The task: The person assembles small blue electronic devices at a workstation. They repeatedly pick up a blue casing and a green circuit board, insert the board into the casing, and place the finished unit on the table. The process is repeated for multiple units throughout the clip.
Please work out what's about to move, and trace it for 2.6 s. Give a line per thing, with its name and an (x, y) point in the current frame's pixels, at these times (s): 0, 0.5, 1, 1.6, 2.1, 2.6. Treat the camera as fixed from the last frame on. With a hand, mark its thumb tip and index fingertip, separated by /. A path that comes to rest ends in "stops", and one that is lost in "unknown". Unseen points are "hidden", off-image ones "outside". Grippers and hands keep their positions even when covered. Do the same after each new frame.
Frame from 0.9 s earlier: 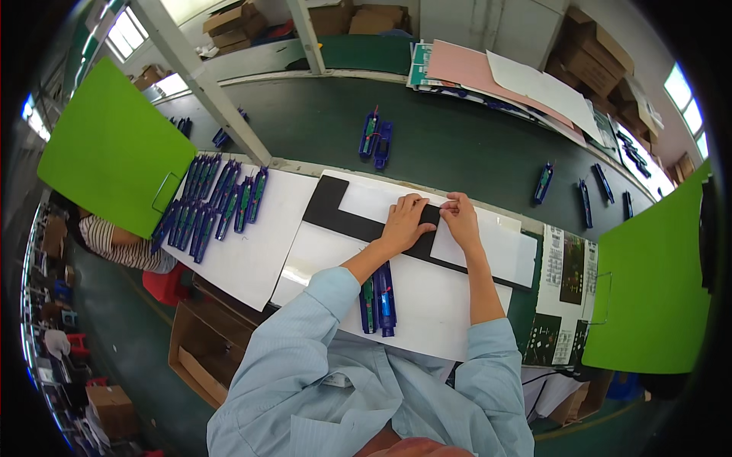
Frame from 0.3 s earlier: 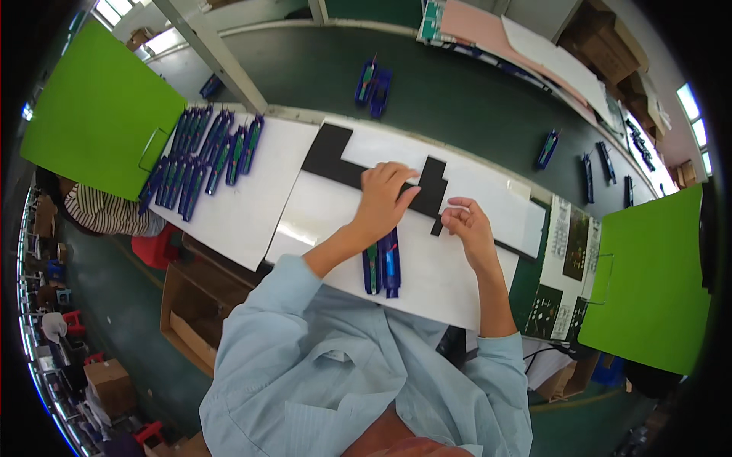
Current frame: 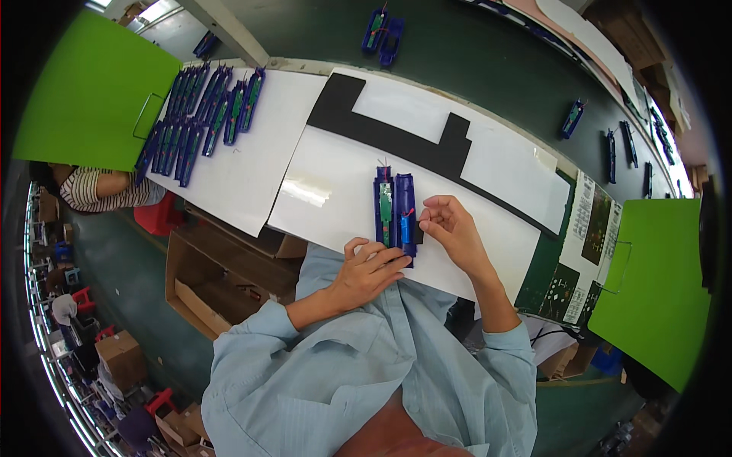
small black foam strip: (420, 233) (410, 236) (410, 234) (408, 239) (408, 241) hidden
left hand: (398, 274)/(406, 258) (400, 272)/(408, 258) (396, 273)/(407, 261) (388, 224)/(395, 213) (392, 218)/(392, 211) (377, 234)/(378, 225)
right hand: (422, 224)/(425, 204) (411, 223)/(415, 204) (413, 221)/(423, 190) (404, 221)/(411, 194) (401, 220)/(402, 216) (394, 225)/(395, 219)

